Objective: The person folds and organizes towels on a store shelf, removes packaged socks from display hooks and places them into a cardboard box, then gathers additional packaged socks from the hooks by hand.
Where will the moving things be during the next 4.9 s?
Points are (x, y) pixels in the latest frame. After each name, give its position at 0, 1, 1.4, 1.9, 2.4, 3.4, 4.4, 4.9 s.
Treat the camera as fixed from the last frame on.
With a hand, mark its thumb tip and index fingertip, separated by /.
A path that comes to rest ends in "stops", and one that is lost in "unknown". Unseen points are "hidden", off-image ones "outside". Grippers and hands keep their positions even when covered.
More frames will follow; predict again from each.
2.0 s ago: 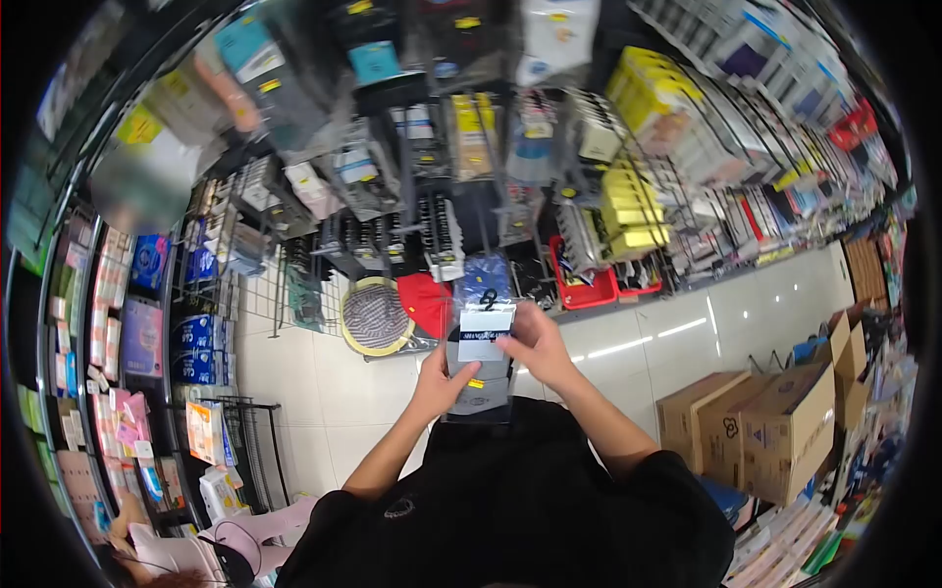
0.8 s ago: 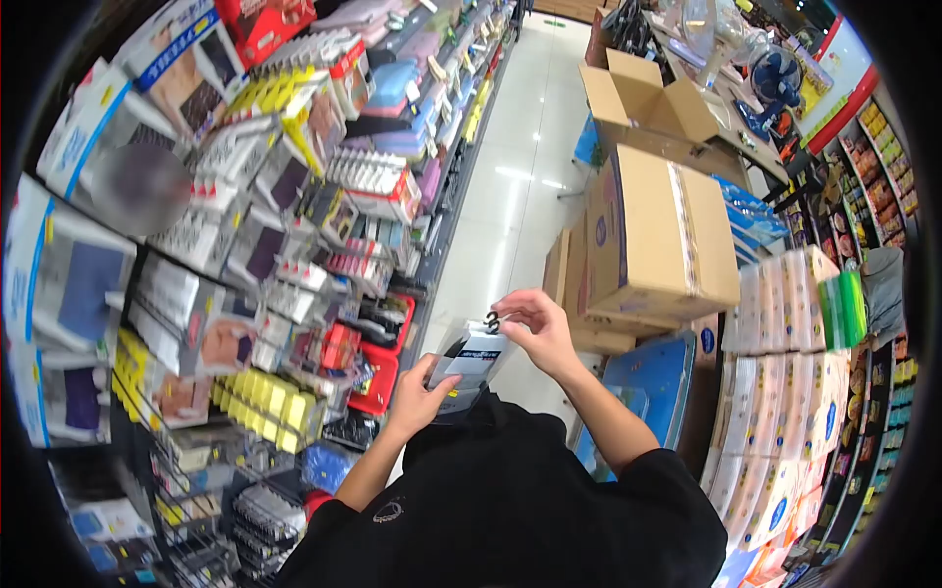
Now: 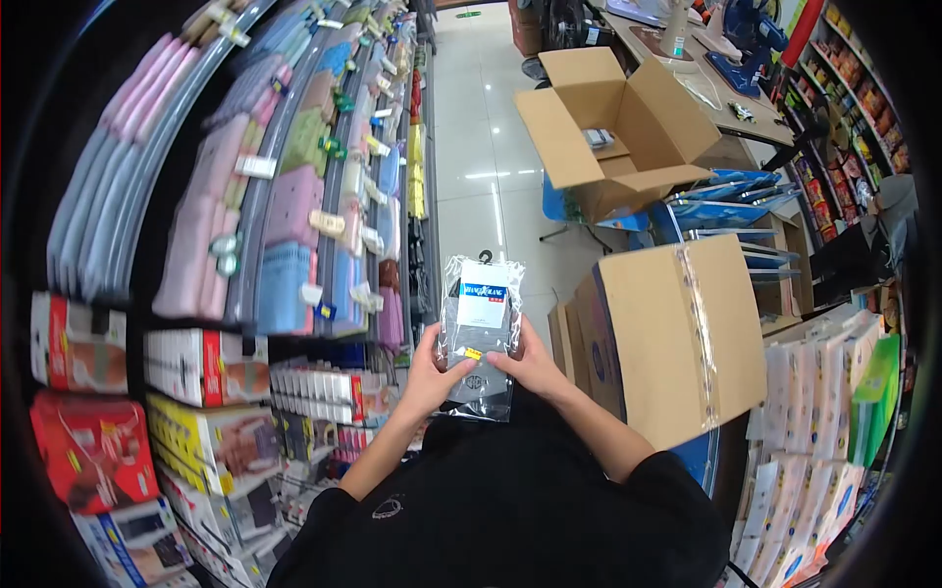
gray sock packs bunch: (480, 338) (612, 116) (588, 136) (592, 136) (592, 136) hidden hidden hidden
left hand: (474, 364)/(454, 326) (504, 149)/(499, 151) (457, 171)/(450, 177) (467, 184)/(462, 186) (453, 184)/(463, 190) (406, 566)/(404, 541) outside outside
right hand: (489, 356)/(496, 312) (609, 112)/(621, 119) (586, 130)/(595, 147) (585, 122)/(598, 128) (484, 151)/(481, 136) (434, 557)/(400, 562) outside outside

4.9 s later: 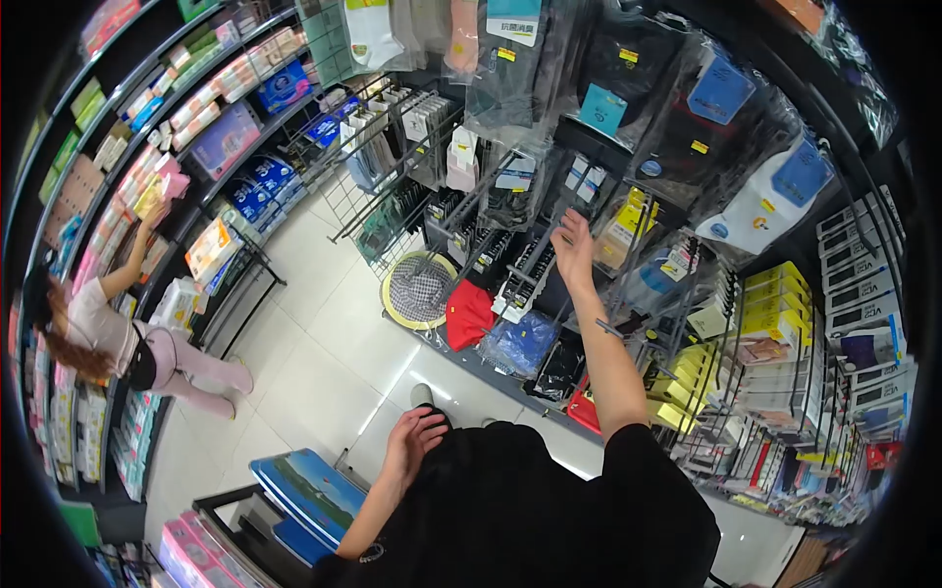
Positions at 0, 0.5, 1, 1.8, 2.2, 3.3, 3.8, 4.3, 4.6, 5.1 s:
black sock pack: (512, 188) (512, 188) (498, 185) (488, 199) (456, 269) (411, 329) (395, 327) (388, 304) (390, 297) hidden
gray sock pack: hidden hidden hidden hidden (482, 170) (503, 184) (497, 192) (449, 274) (430, 302) (413, 306)
left hand: (415, 417)/(427, 410) (372, 339)/(387, 341) (362, 325)/(376, 328) (375, 336)/(386, 339) (383, 332)/(385, 315) (397, 326)/(396, 319) (380, 327)/(383, 318) (374, 306)/(377, 301) (376, 301)/(380, 293) (404, 315)/(398, 300)
right hand: (551, 230)/(567, 212) (519, 184)/(551, 176) (518, 182)/(547, 179) (512, 195)/(518, 199) (471, 252)/(483, 244) (527, 182)/(549, 170) (505, 196)/(511, 190) (461, 261)/(460, 247) (445, 298)/(443, 283) (412, 285)/(420, 268)

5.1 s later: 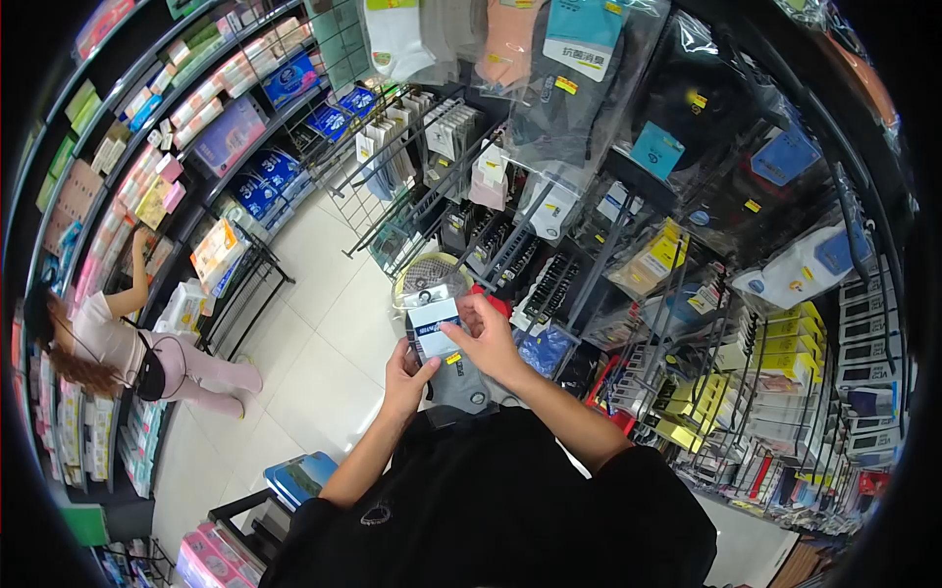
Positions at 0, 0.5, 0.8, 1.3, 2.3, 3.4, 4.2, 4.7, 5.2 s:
gray sock pack: (446, 350) (409, 348) (410, 354) (413, 349) hidden hidden hidden hidden hidden
white sock pack: (555, 201) (555, 201) (545, 206) (523, 279) (452, 347) (428, 355) (422, 354) (413, 342) hidden
black sock pack: hidden hidden hidden hidden (550, 205) (556, 206) (516, 277) (485, 347) (451, 352)
left hand: (434, 355)/(426, 335) (392, 350)/(390, 333) (398, 354)/(392, 340) (399, 347)/(395, 333) (406, 332)/(421, 325) (414, 353)/(413, 341) (407, 348)/(407, 338) (398, 338)/(397, 328) (423, 348)/(428, 335)
right hand: (445, 327)/(453, 308) (568, 212)/(591, 202) (559, 198)/(569, 198) (539, 256)/(544, 255) (462, 319)/(463, 308) (565, 192)/(579, 194) (521, 258)/(528, 249) (488, 322)/(491, 305) (449, 306)/(459, 288)

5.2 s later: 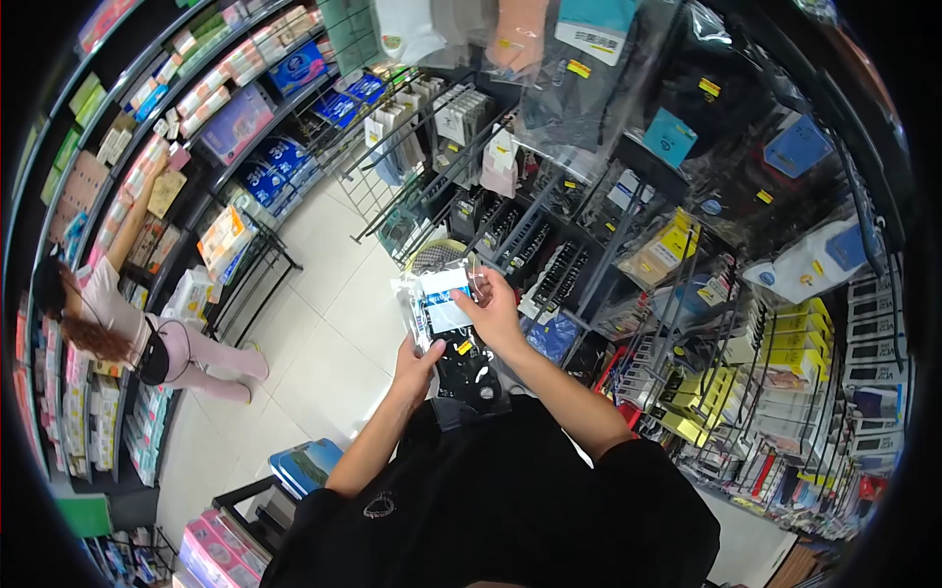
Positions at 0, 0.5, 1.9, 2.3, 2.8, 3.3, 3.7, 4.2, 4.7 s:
black sock pack: (459, 337) (441, 343) hidden hidden hidden hidden hidden hidden hidden
black sock pack: (570, 184) (573, 191) (473, 328) (454, 331) (446, 341) (434, 334) (424, 320) (424, 315) hidden
dark gray sock pack: hidden hidden (566, 187) (566, 187) (562, 190) (531, 238) (511, 312) (484, 336) (503, 380)
left hand: (430, 333)/(436, 321) (419, 342)/(418, 329) (426, 315)/(440, 310) (432, 328)/(435, 318) (424, 337)/(426, 325) (416, 333)/(419, 322) (410, 320)/(406, 306) (424, 319)/(421, 302) (471, 358)/(479, 342)
right hand: (458, 291)/(469, 272) (578, 183)/(604, 173) (469, 287)/(467, 273) (519, 234)/(533, 226) (574, 178)/(590, 169) (544, 228)/(543, 219) (523, 286)/(514, 267) (502, 309)/(493, 294) (529, 346)/(536, 349)

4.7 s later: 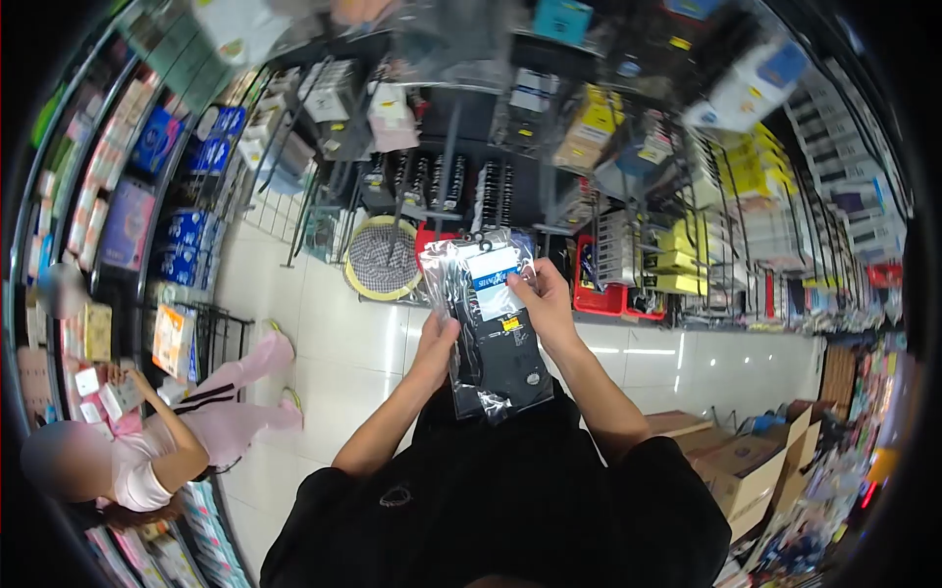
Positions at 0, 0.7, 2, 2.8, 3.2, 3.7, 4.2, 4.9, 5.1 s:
black sock pack: hidden hidden (738, 396) (480, 449) (432, 411) (414, 330) (386, 309) (460, 340) (518, 360)
dark gray sock pack: (503, 323) (721, 411) (756, 389) (522, 330) (468, 261) (460, 249) (464, 129) (461, 108) (461, 108)
left hand: (458, 319)/(456, 298) (710, 403)/(706, 383) (739, 399)/(726, 374) (478, 460)/(454, 449) (426, 420)/(403, 409) (404, 337)/(384, 327) (371, 319)/(359, 305) (439, 344)/(438, 321) (491, 357)/(486, 337)
right hand: (509, 278)/(517, 277) (722, 412)/(724, 398) (759, 385)/(757, 377) (529, 326)/(545, 329) (477, 257)/(492, 266) (473, 246)/(483, 253) (469, 111)/(477, 116) (475, 343)/(487, 344) (532, 364)/(539, 363)

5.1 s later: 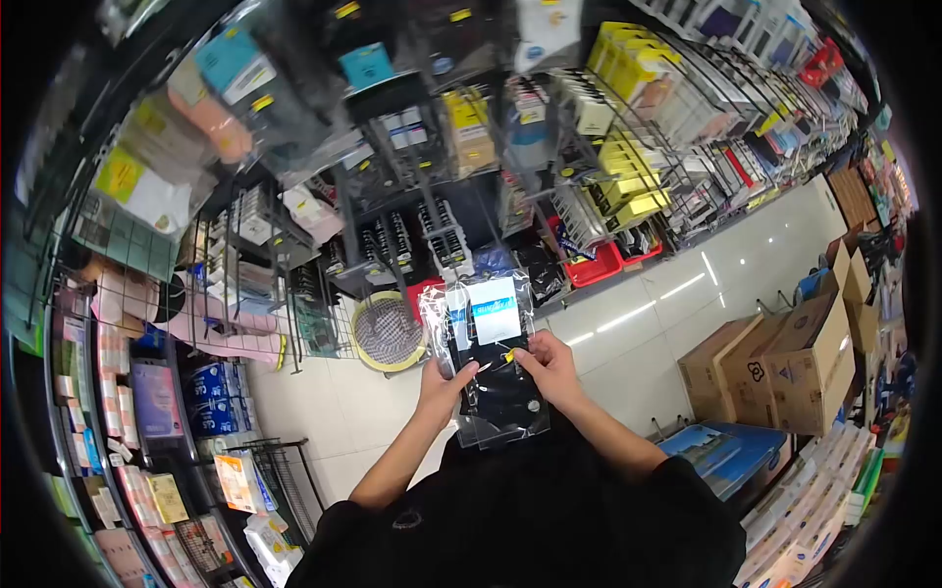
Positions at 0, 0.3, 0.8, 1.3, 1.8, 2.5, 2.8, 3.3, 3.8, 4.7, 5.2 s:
black sock pack: hidden hidden (498, 364) (374, 398) (368, 385) hidden hidden hidden hidden hidden hidden
black sock pack: (499, 354) (598, 342) (541, 336) (404, 311) (401, 301) (457, 344) (588, 316) (752, 299) (811, 254) (860, 316) (868, 288)
left hand: (473, 363)/(463, 349) (581, 350)/(567, 338) (506, 364)/(490, 351) (365, 402)/(358, 396) (360, 388)/(354, 381) (427, 348)/(412, 332) (556, 305)/(558, 294) (757, 300)/(747, 278) (805, 255)/(804, 242) (859, 300)/(863, 302) (863, 274)/(861, 275)
right hand: (513, 352)/(519, 348) (615, 340)/(619, 335) (548, 321)/(540, 310) (413, 302)/(414, 297) (410, 299)/(415, 294) (465, 341)/(468, 329) (603, 308)/(595, 288) (757, 299)/(753, 295) (807, 261)/(815, 263) (853, 315)/(857, 326) (869, 287)/(870, 297)

